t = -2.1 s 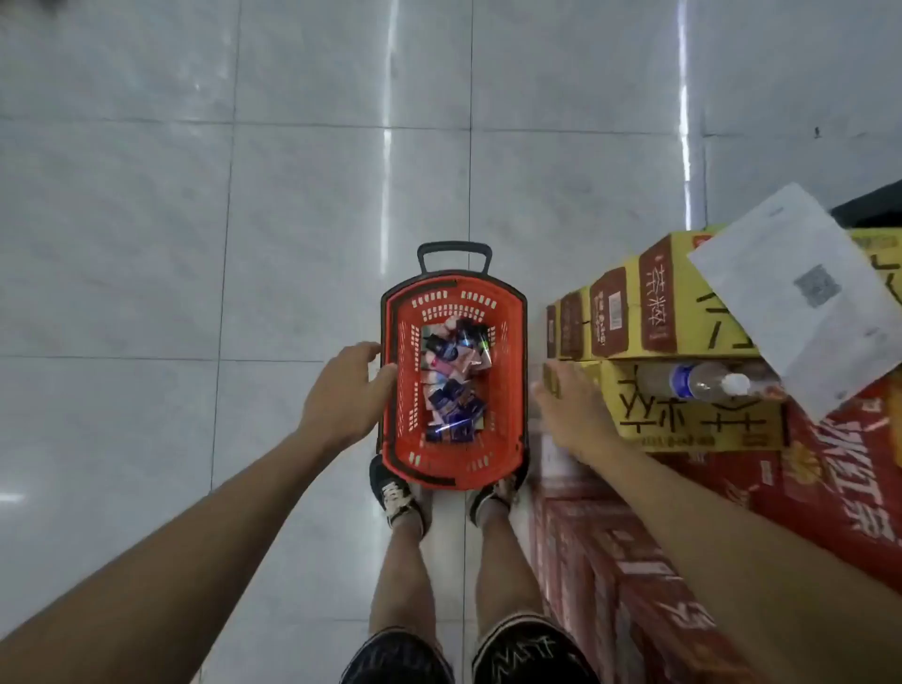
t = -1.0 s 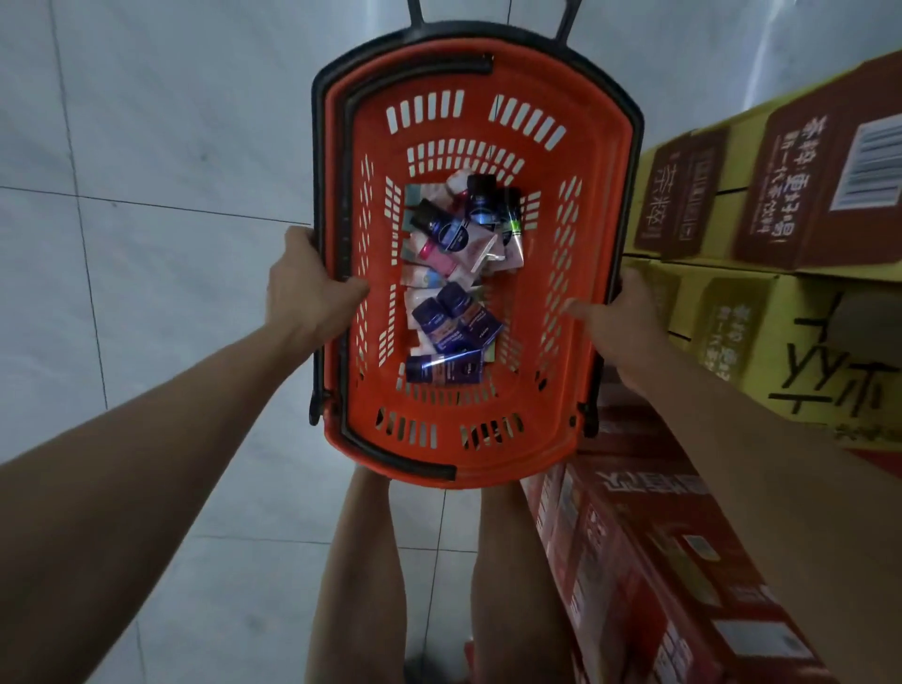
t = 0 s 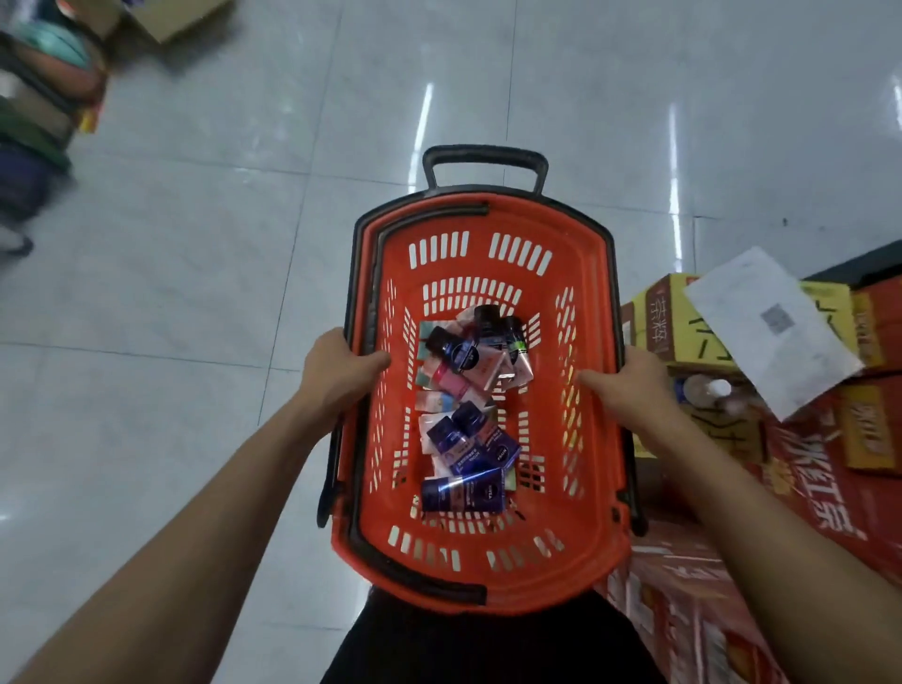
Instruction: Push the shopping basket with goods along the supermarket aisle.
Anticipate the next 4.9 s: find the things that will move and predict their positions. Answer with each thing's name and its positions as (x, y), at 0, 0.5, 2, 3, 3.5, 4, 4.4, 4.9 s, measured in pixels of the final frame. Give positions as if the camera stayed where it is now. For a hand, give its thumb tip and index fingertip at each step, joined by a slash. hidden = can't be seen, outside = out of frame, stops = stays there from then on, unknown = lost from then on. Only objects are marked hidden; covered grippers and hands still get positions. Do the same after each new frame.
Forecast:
red shopping basket: (482, 398) (431, 425) (611, 119) outside outside outside outside outside
left hand: (400, 346)/(375, 341) (322, 338)/(296, 322) (509, 40)/(476, 54) outside outside outside outside outside
right hand: (572, 370)/(596, 356) (559, 367)/(603, 353) (700, 87)/(722, 95) outside outside outside outside outside

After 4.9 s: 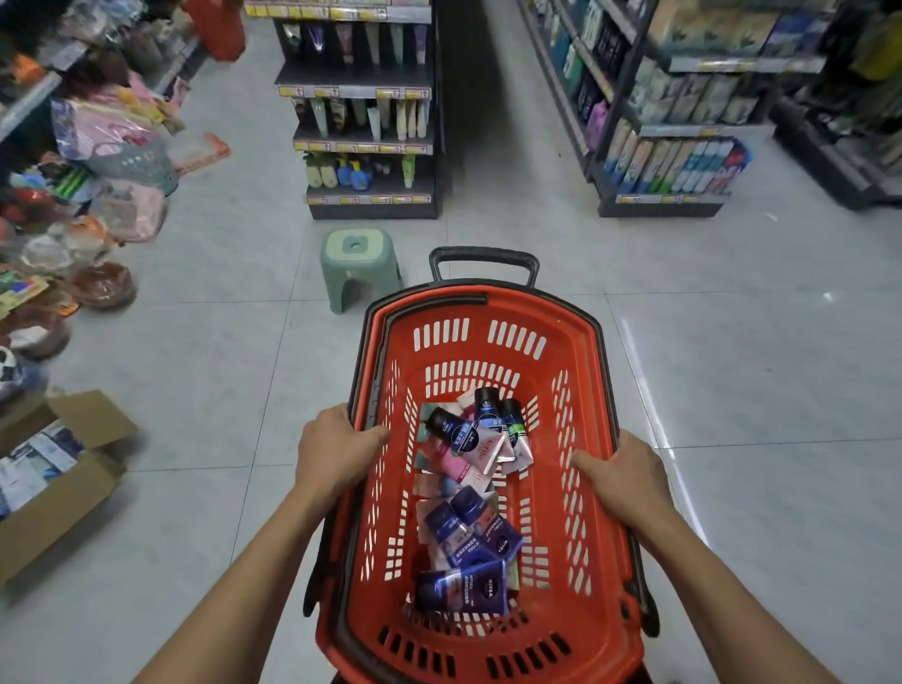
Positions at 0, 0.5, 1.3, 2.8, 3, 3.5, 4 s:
red shopping basket: (481, 487) (487, 359) (525, 201) (522, 66) (522, 62) (491, 44) (427, 40)
left hand: (392, 419)/(367, 422) (415, 308)/(394, 312) (462, 178)/(448, 184) (475, 58)/(464, 63) (475, 55)/(465, 60) (449, 44)/(439, 50) (384, 50)/(378, 58)
right hand: (568, 445)/(594, 442) (556, 333)/(575, 336) (573, 187)/(585, 194) (554, 60)/(561, 64) (552, 54)/(559, 59) (519, 35)/(526, 39) (442, 28)/(448, 27)

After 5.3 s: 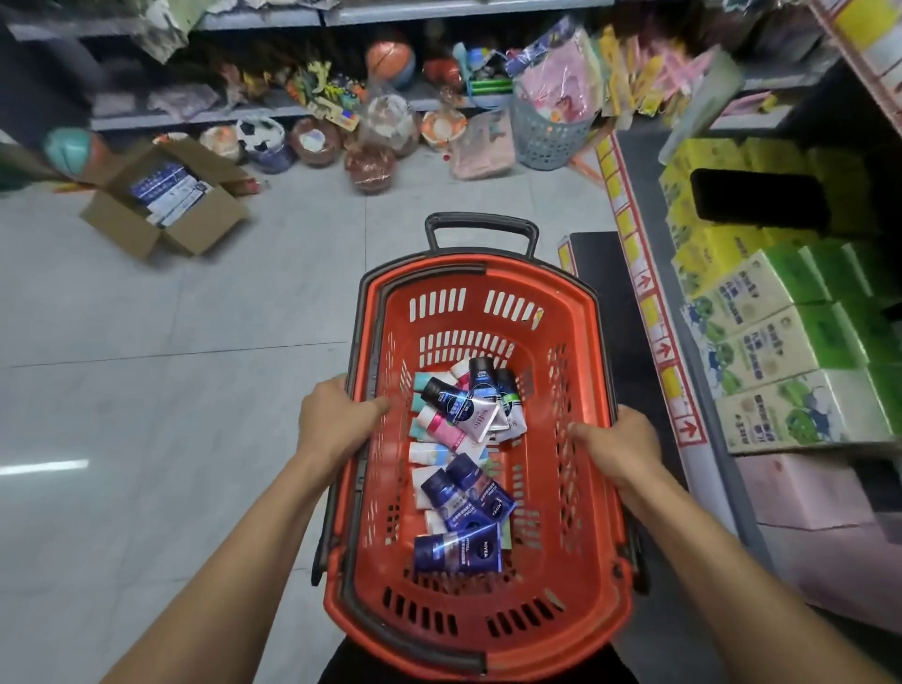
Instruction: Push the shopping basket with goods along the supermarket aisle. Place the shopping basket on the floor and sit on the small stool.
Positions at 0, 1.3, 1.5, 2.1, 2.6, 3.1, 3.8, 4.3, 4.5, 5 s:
red shopping basket: (479, 458) (477, 424) stops
left hand: (392, 391)/(376, 387) (437, 423)/(426, 407) (442, 424)/(429, 407) (443, 413)/(431, 402) (446, 396)/(444, 392) (410, 385)/(413, 376) (232, 375)/(263, 352) (331, 358)/(355, 348) (410, 327)/(425, 320) (527, 315)/(534, 312)
right hand: (568, 422)/(587, 414) (515, 419)/(522, 418) (516, 421)/(525, 420) (516, 406)/(531, 406) (488, 415)/(490, 419) (470, 406)/(469, 411) (337, 413)/(356, 405) (410, 425)/(422, 430) (469, 419)/(469, 423) (539, 438)/(526, 448)

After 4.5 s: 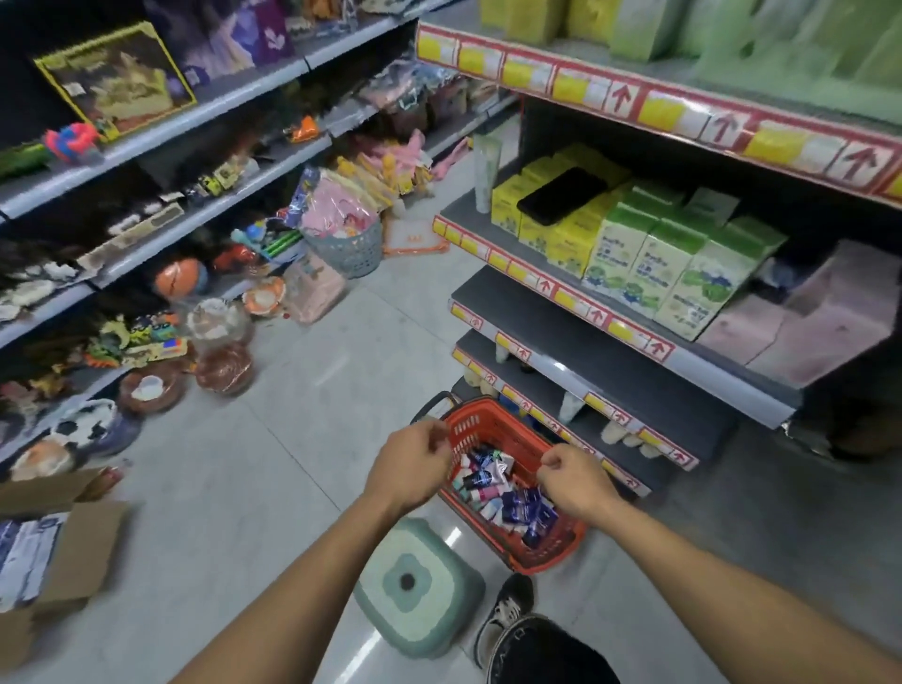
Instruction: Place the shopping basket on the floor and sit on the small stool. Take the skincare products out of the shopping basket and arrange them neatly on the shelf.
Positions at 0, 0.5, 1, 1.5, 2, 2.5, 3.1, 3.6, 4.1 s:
left hand: (449, 438)/(449, 426) (511, 361)/(511, 356) (506, 342)/(507, 345) (490, 331)/(496, 334) (516, 370)/(519, 378) (498, 417)/(505, 419) (481, 450)/(487, 450) stops
right hand: (538, 469)/(540, 472) (587, 438)/(585, 454) (567, 433)/(563, 446) (542, 401)/(536, 416) (576, 426)/(571, 444) (556, 453)/(550, 459) (535, 483)/(532, 496) (527, 502)/(530, 509) (524, 518)/(541, 521)

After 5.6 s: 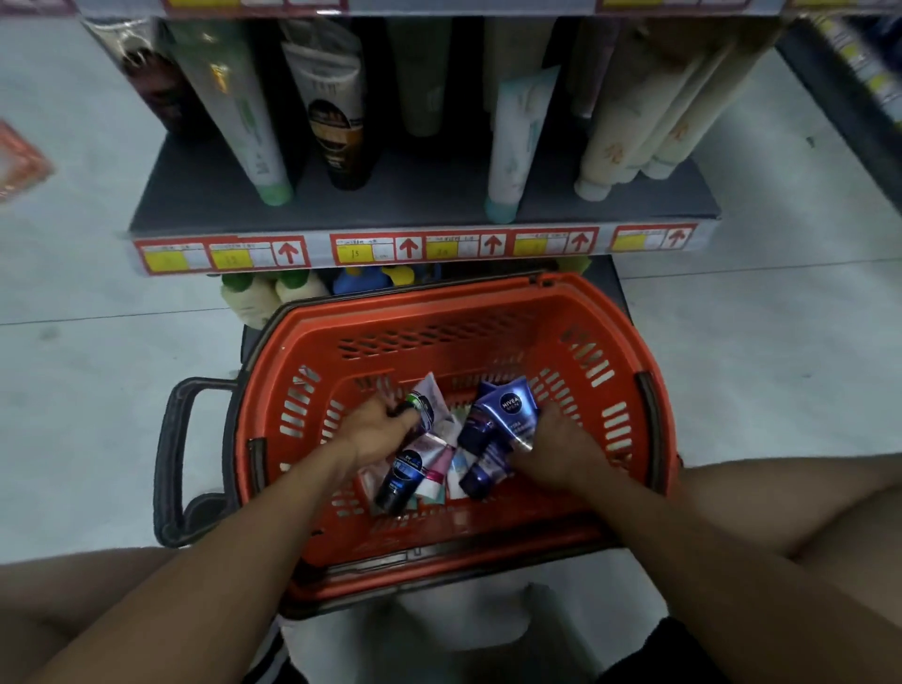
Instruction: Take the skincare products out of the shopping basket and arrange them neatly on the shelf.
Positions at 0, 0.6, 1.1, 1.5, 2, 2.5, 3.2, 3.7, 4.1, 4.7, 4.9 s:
silver and black Softto tube: (420, 406) (395, 356) (359, 309) (318, 264) (189, 88) outside outside outside outside outside outside
blue Nivea Men tube: (503, 413) (522, 365) (505, 318) (525, 274) (449, 85) outside outside outside outside outside outside
left hand: (425, 409)/(412, 420) (419, 407)/(391, 372) (411, 365)/(359, 311) (392, 333)/(319, 280) (295, 190)/(161, 111) outside outside outside outside outside outside
right hand: (511, 452)/(541, 415) (497, 407)/(539, 380) (478, 392)/(527, 329) (478, 355)/(547, 288) (390, 208)/(484, 87) outside outside outside outside outside outside

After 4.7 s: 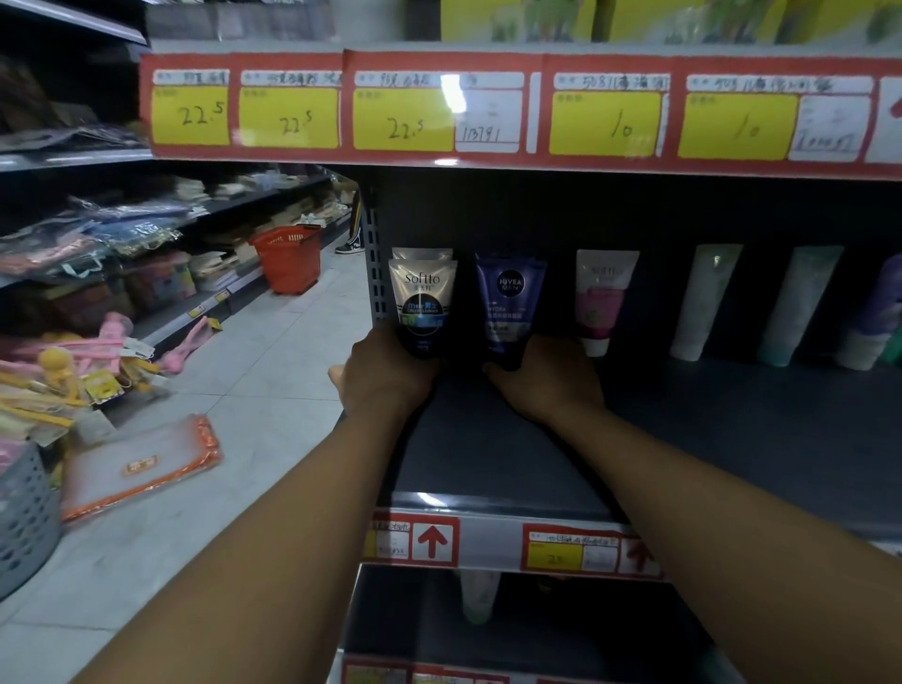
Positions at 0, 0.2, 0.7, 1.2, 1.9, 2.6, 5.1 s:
left hand: (444, 346)/(415, 338) (442, 346)/(412, 338) (439, 344)/(409, 335) (447, 348)/(401, 344) (506, 409)/(467, 358) (700, 648)/(650, 541) outside
right hand: (482, 362)/(519, 359) (482, 362)/(522, 354) (480, 363)/(516, 354) (475, 365)/(510, 346) (581, 419)/(591, 392) (842, 677)/(807, 578) outside

